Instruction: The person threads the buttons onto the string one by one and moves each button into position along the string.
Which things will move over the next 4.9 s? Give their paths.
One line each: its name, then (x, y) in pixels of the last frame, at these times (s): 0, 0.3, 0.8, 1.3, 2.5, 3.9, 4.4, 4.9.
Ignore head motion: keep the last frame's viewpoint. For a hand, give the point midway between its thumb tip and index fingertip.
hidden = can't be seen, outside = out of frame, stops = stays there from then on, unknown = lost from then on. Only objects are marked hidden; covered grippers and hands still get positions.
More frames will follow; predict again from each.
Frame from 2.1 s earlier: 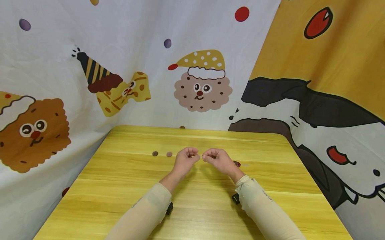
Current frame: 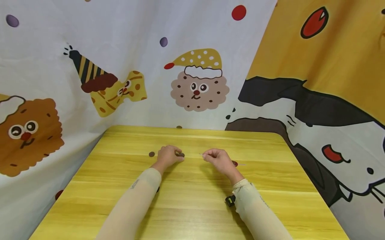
dark brown button: (182, 155) (182, 155) (182, 155) (183, 150) (193, 153) (196, 153) stops
left hand: (184, 155) (184, 156) (182, 158) (185, 151) (193, 154) (196, 154) stops

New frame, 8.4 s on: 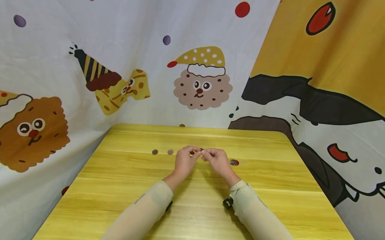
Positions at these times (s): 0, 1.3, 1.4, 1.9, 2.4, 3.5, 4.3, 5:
dark brown button: (202, 150) (203, 152) (203, 152) (204, 152) (208, 153) (222, 156) (231, 160) (230, 161)
right hand: (203, 154) (204, 153) (204, 153) (206, 154) (210, 155) (224, 157) (233, 160) (235, 161)

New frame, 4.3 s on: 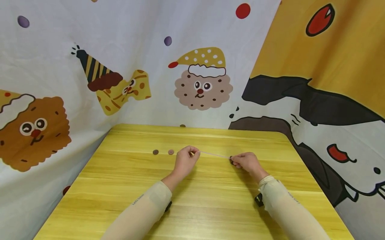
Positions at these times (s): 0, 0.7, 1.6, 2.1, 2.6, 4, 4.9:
left hand: (201, 153) (201, 153) (201, 154) (201, 154) (201, 153) (201, 154) (175, 153)
right hand: (234, 160) (236, 161) (230, 147) (216, 147) (206, 150) (204, 155) (204, 153)

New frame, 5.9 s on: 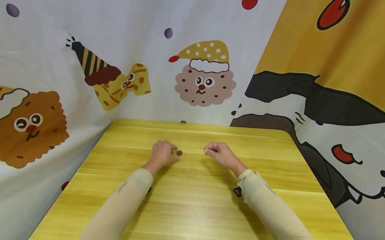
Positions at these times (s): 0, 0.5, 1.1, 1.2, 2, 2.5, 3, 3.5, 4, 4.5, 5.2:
dark brown button: (179, 153) (179, 153) (179, 153) (179, 153) (180, 154) (182, 154) (186, 147) (192, 139) (195, 141) (197, 142) (198, 143)
left hand: (180, 154) (182, 156) (181, 155) (181, 155) (182, 155) (185, 155) (187, 148) (192, 140) (195, 142) (197, 142) (198, 142)

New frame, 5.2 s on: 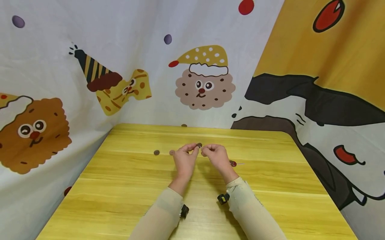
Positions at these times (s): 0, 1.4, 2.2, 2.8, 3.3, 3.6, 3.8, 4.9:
dark brown button: (199, 145) (201, 146) (201, 147) (201, 149) (200, 150) (200, 150) (200, 151) (200, 155)

